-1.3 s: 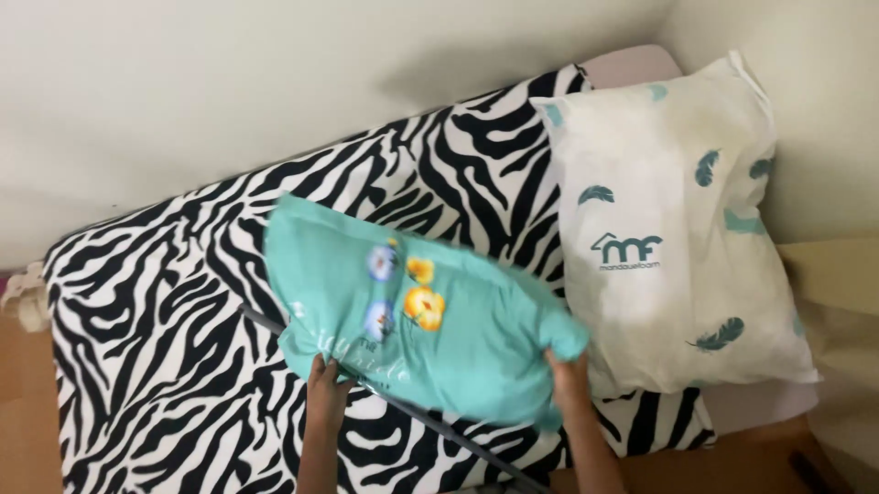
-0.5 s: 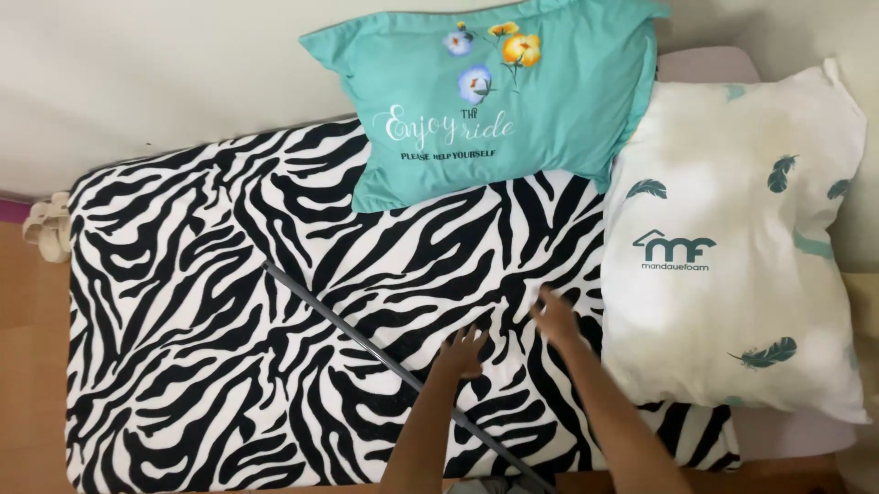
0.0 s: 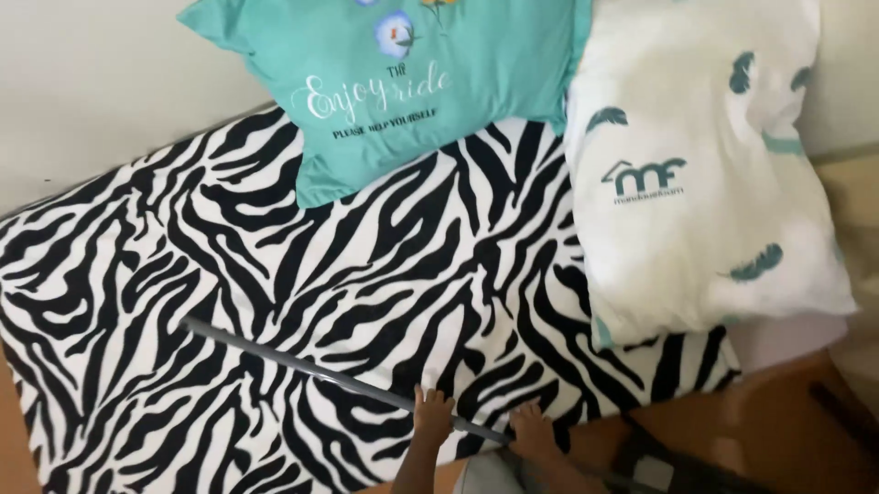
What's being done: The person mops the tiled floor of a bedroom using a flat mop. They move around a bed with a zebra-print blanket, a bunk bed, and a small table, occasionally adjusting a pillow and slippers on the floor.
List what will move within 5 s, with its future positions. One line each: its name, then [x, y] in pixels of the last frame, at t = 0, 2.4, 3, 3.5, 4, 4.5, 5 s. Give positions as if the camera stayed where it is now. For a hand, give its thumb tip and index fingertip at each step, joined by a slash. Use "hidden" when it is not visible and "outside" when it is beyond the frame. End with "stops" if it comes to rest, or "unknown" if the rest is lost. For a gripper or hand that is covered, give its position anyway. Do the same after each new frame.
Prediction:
gray flat mop: [481, 431] outside outside outside outside outside outside
left hand: [450, 424]/[448, 404] outside outside outside outside outside unknown
right hand: [511, 445]/[517, 433] outside outside outside outside outside outside

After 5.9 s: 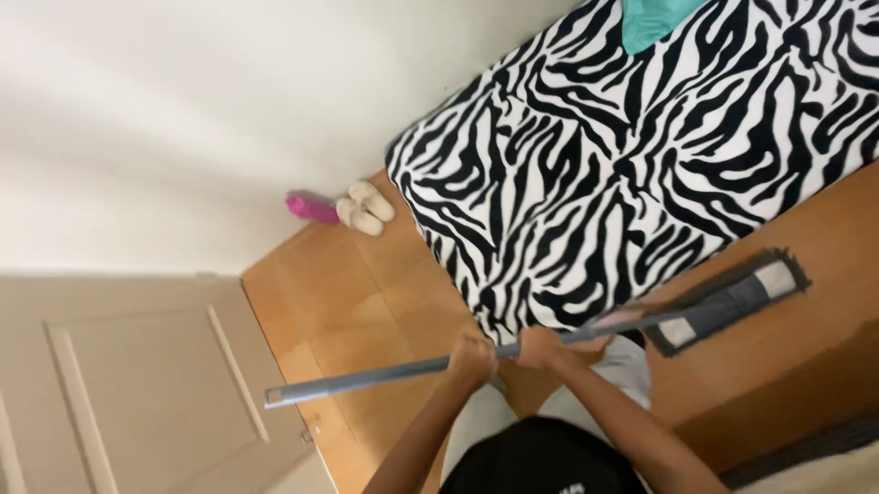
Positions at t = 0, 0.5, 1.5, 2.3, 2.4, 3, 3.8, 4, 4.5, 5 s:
gray flat mop: [536, 346] [481, 343] [437, 366] outside outside outside outside stops
mattress with zebra-print blanket: [632, 137] [632, 137] [632, 137] [632, 137] [632, 137] [632, 137] [632, 137] [632, 137] [632, 137] [584, 168]
left hand: [494, 358]/[484, 352] [446, 324]/[440, 322] [395, 383]/[401, 379] outside outside outside outside [447, 358]/[475, 353] [404, 196]/[410, 171] [414, 160]/[413, 157]
right hand: [519, 354]/[523, 350] [454, 343]/[466, 345] [458, 341]/[465, 346] outside outside outside [444, 457]/[450, 474] [453, 366]/[467, 386] [445, 275]/[451, 277] [479, 259]/[479, 261]

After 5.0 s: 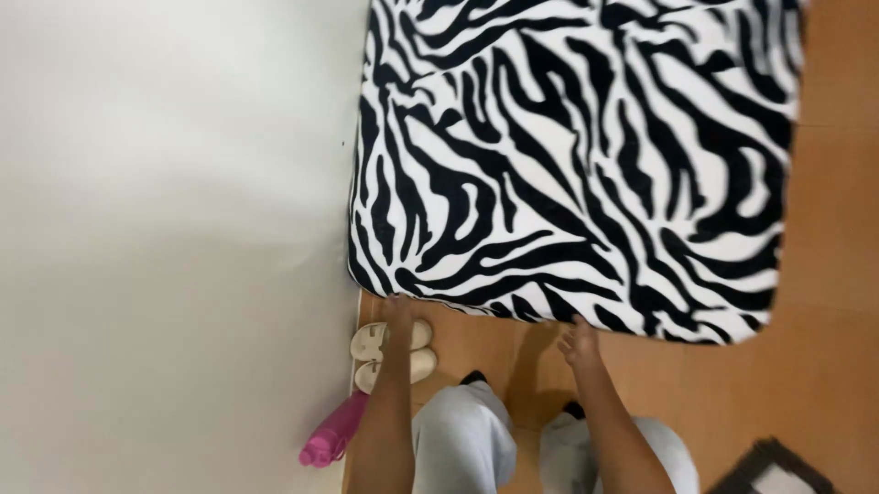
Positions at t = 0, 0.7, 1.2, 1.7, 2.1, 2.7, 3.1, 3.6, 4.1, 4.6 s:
gray flat mop: [772, 475] [772, 475] [772, 475] [772, 475] [772, 475] [772, 475] [772, 475] outside [812, 446] [571, 406]
mattress with zebra-print blanket: [570, 110] [548, 214] [580, 183] [596, 185] [592, 152] [600, 15] stops
left hand: [394, 293]/[388, 291] [356, 312]/[358, 310] [428, 304]/[419, 295] [441, 302]/[432, 295] [437, 256]/[396, 284] [804, 473]/[758, 387] outside unknown
right hand: [580, 314]/[575, 314] [622, 343]/[615, 334] [606, 337]/[611, 327] [615, 329]/[613, 324] [600, 323]/[615, 350] outside outside unknown

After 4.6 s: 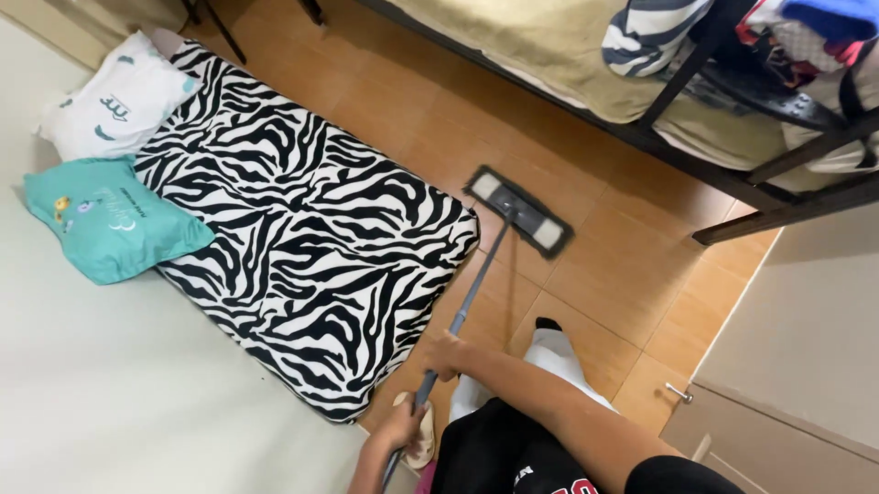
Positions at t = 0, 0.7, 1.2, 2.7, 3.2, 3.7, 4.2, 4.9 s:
gray flat mop: [456, 327] [481, 256] [503, 216] [443, 151] [455, 255] [415, 211] [372, 108] [437, 196]
left hand: [421, 406]/[416, 403] [465, 295]/[456, 283] [480, 219]/[486, 225] [412, 130]/[420, 133] [441, 308]/[453, 307] [392, 223]/[390, 227] [352, 113]/[354, 115] [433, 205]/[431, 208]
right hand: [442, 378]/[438, 380] [453, 277]/[479, 263] [481, 192]/[487, 201] [427, 176]/[423, 187] [438, 267]/[442, 281] [385, 184]/[400, 175] [389, 94]/[396, 97] [405, 171]/[410, 163]

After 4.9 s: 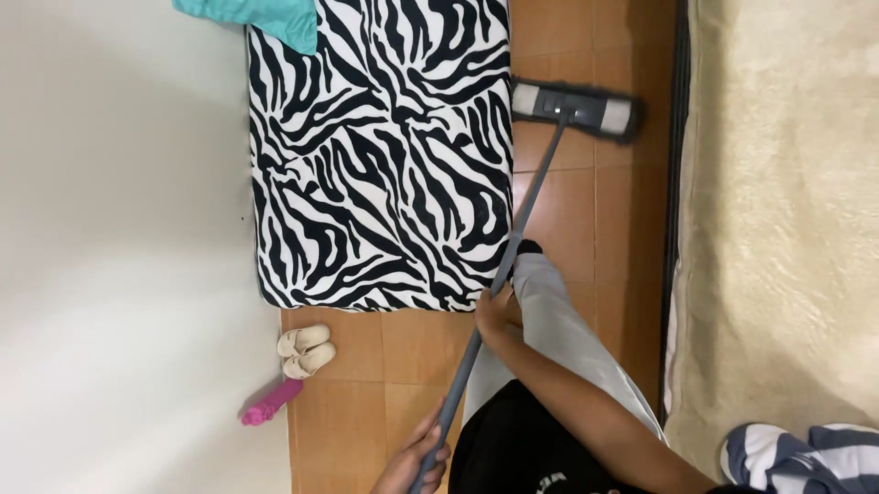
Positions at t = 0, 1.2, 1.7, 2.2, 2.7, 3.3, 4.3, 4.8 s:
gray flat mop: [503, 272] [515, 61] [478, 220] [540, 19] outside outside outside outside
left hand: [439, 430]/[444, 403] [484, 179]/[479, 156] [421, 378]/[418, 343] [530, 74]/[525, 61] outside outside outside outside
right hand: [486, 285]/[500, 276] [512, 132]/[505, 140] [456, 249]/[482, 239] [517, 67]/[535, 57] outside outside outside outside

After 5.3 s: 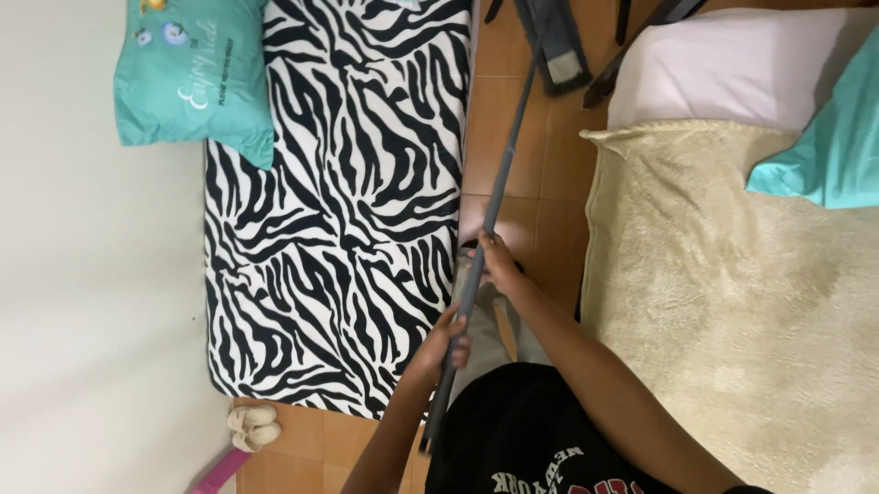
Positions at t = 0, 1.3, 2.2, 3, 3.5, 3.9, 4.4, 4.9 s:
gray flat mop: [494, 206] [446, 282] [407, 338] [467, 305] [413, 427] [413, 436] [441, 380] [420, 485]
left hand: [464, 317]/[465, 303] [390, 431]/[399, 410] [366, 492]/[369, 462] [474, 397]/[460, 367] outside outside [426, 477]/[418, 438] outside
right hand: [483, 231]/[483, 231] [433, 321]/[438, 313] [393, 373]/[404, 362] [470, 322]/[473, 311] [404, 474]/[413, 452] [402, 473]/[414, 453] [448, 382]/[456, 365] outside

